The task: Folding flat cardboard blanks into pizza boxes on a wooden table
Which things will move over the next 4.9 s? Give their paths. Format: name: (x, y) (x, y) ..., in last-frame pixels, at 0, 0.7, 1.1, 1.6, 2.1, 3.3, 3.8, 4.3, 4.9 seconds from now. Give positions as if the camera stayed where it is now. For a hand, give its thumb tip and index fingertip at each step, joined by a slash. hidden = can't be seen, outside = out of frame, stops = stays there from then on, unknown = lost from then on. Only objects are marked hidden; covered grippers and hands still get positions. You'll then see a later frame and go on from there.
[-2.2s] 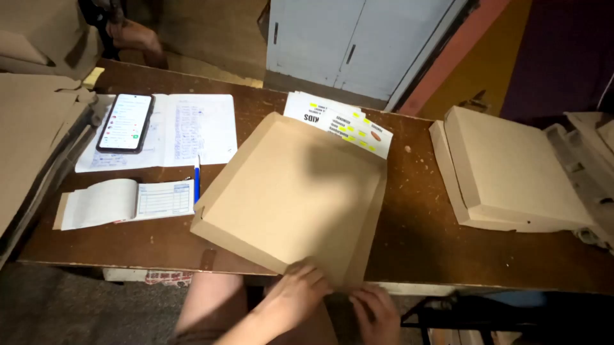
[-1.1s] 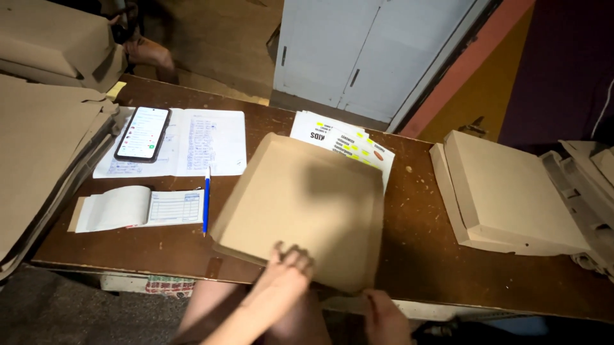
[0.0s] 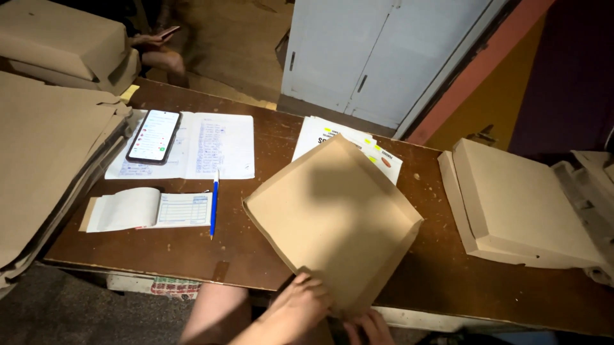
brown cardboard pizza box tray: (333, 222) (305, 217) (307, 215) (307, 222) (307, 214) (540, 192) hidden hidden hidden
notched cardboard pizza box blank: (43, 153) (43, 153) (43, 153) (43, 153) (43, 153) (43, 153) (43, 153) (43, 153) outside
left hand: (329, 313)/(329, 311) (342, 301)/(339, 301) (334, 309)/(340, 304) (325, 310)/(329, 297) (251, 270)/(232, 229) (267, 290)/(257, 252) (104, 261)/(90, 244) (12, 254)/(8, 251) outside
right hand: (349, 323)/(350, 323) (357, 318)/(355, 311) (348, 315)/(347, 307) (350, 313)/(358, 300) (335, 305)/(348, 288) (496, 226)/(507, 237) unknown

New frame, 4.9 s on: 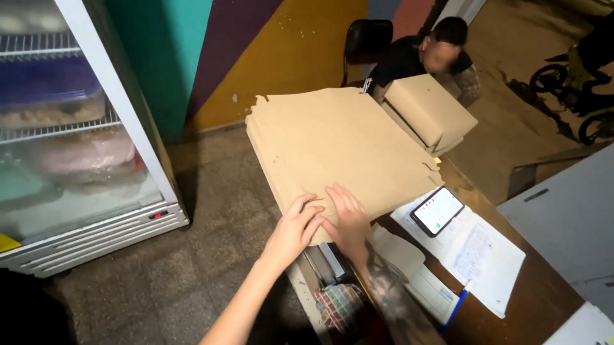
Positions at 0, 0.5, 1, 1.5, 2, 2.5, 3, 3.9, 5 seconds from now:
notched cardboard pizza box blank: (341, 155) (333, 146) (334, 146) (334, 151) (248, 344) outside outside outside outside
left hand: (322, 217)/(323, 207) (293, 180)/(279, 165) (297, 177)/(283, 159) (283, 183)/(268, 155) (127, 279)/(93, 278) (353, 326)/(349, 249) outside/(495, 332) outside outside
right hand: (320, 220)/(327, 190) (333, 195)/(334, 207) (336, 195)/(338, 210) (343, 193)/(343, 199) (364, 251)/(353, 254) outside outside outside outside

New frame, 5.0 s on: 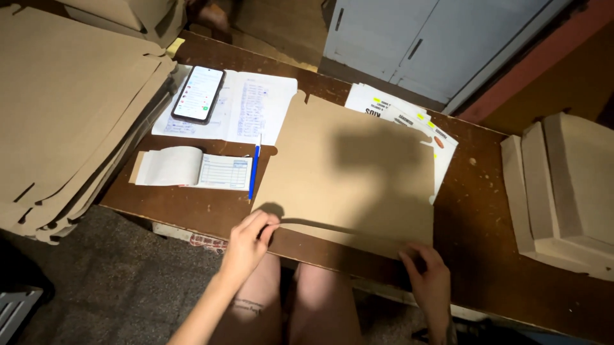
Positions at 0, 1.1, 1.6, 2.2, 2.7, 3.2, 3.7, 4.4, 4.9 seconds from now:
notched cardboard pizza box blank: (347, 177) (350, 171) (369, 185) (393, 210) (368, 203) (369, 197) (367, 192) (377, 198) (395, 208)
left hand: (276, 224)/(277, 227) (274, 221)/(280, 216) (288, 215)/(279, 219) (306, 285)/(321, 264) (291, 259)/(286, 241) (307, 237)/(288, 220) (301, 235)/(285, 219) (299, 232)/(292, 224) (299, 277)/(335, 265)
right hand: (403, 255)/(407, 248) (420, 261)/(428, 258) (427, 299)/(437, 306) (309, 280)/(302, 278) (394, 302)/(398, 295) (386, 307)/(406, 275) (433, 299)/(438, 303) (436, 326)/(437, 329) (319, 281)/(311, 281)

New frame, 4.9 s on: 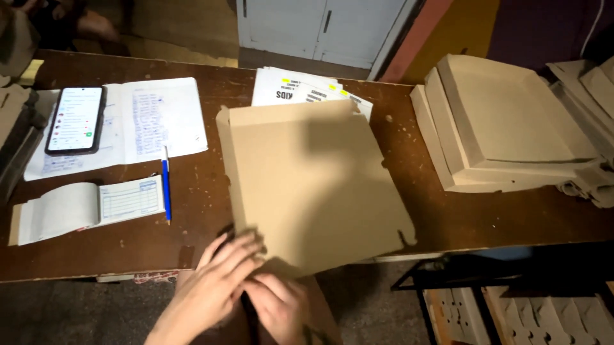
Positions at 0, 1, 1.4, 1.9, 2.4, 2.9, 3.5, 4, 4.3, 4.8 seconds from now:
notched cardboard pizza box blank: (312, 184) (281, 173) (279, 173) (280, 171) (281, 180) (312, 185) (286, 186) (285, 175) (286, 174) (285, 180)
left hand: (236, 281)/(267, 258) (223, 236)/(210, 225) (224, 231)/(211, 218) (223, 231)/(207, 222) (241, 253)/(254, 256) (255, 265)/(277, 251) (222, 286)/(223, 256) (232, 256)/(215, 250) (233, 247)/(217, 243) (276, 263)/(268, 241)
right hand: (249, 281)/(243, 283) (338, 240)/(345, 238) (346, 271)/(353, 232) (373, 244)/(376, 247) (372, 265)/(376, 265) (288, 293)/(282, 289) (329, 276)/(325, 252) (339, 246)/(343, 241) (335, 238)/(347, 233) (367, 259)/(366, 257)

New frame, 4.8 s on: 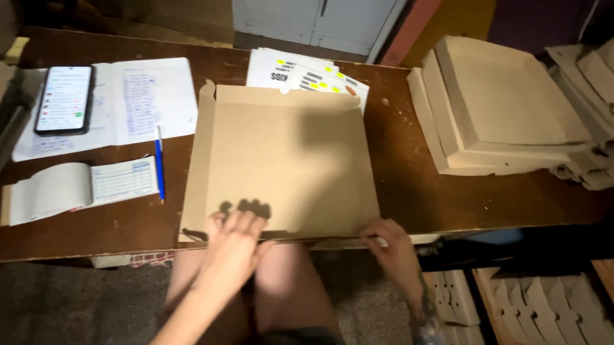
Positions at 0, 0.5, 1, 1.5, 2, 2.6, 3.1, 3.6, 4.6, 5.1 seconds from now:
notched cardboard pizza box blank: (281, 161) (278, 164) (277, 165) (282, 165) (294, 158) (282, 165) (274, 155) (287, 160) (266, 167) (265, 160)
left hand: (273, 242)/(264, 222) (341, 243)/(333, 245) (341, 237)/(340, 239) (303, 244)/(314, 226) (292, 269)/(300, 262) (330, 260)/(331, 258) (335, 237)/(333, 239) (264, 237)/(276, 208) (302, 256)/(304, 252) (309, 241)/(306, 239)
right hand: (362, 239)/(362, 237) (370, 250)/(372, 247) (362, 252)/(361, 245) (369, 240)/(368, 237) (368, 213)/(378, 179) (357, 266)/(360, 266) (350, 249)/(348, 243) (377, 230)/(378, 224) (325, 262)/(325, 259) (323, 246)/(322, 244)

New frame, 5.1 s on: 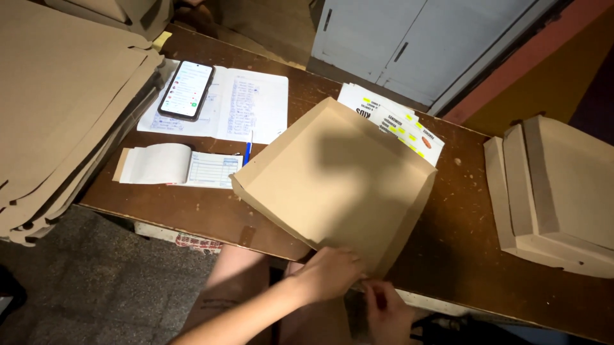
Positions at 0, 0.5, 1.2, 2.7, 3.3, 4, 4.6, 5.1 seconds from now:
brown cardboard pizza box tray: (579, 182) (579, 182) (579, 182) (579, 182) (584, 187) (461, 207) (355, 224) (354, 216)
notched cardboard pizza box blank: (336, 187) (350, 186) (376, 188) (337, 186) (346, 200) (362, 136) stops
left hand: (361, 277)/(357, 275) (310, 243)/(319, 230) (353, 296)/(372, 279) (364, 281)/(361, 278) (334, 281)/(347, 270) (338, 284)/(332, 217) (278, 297)/(259, 220) (299, 269)/(287, 209)
right hand: (370, 287)/(369, 284) (402, 285)/(406, 281) (379, 287)/(386, 265) (377, 294)/(378, 289) (548, 233)/(573, 227) unknown

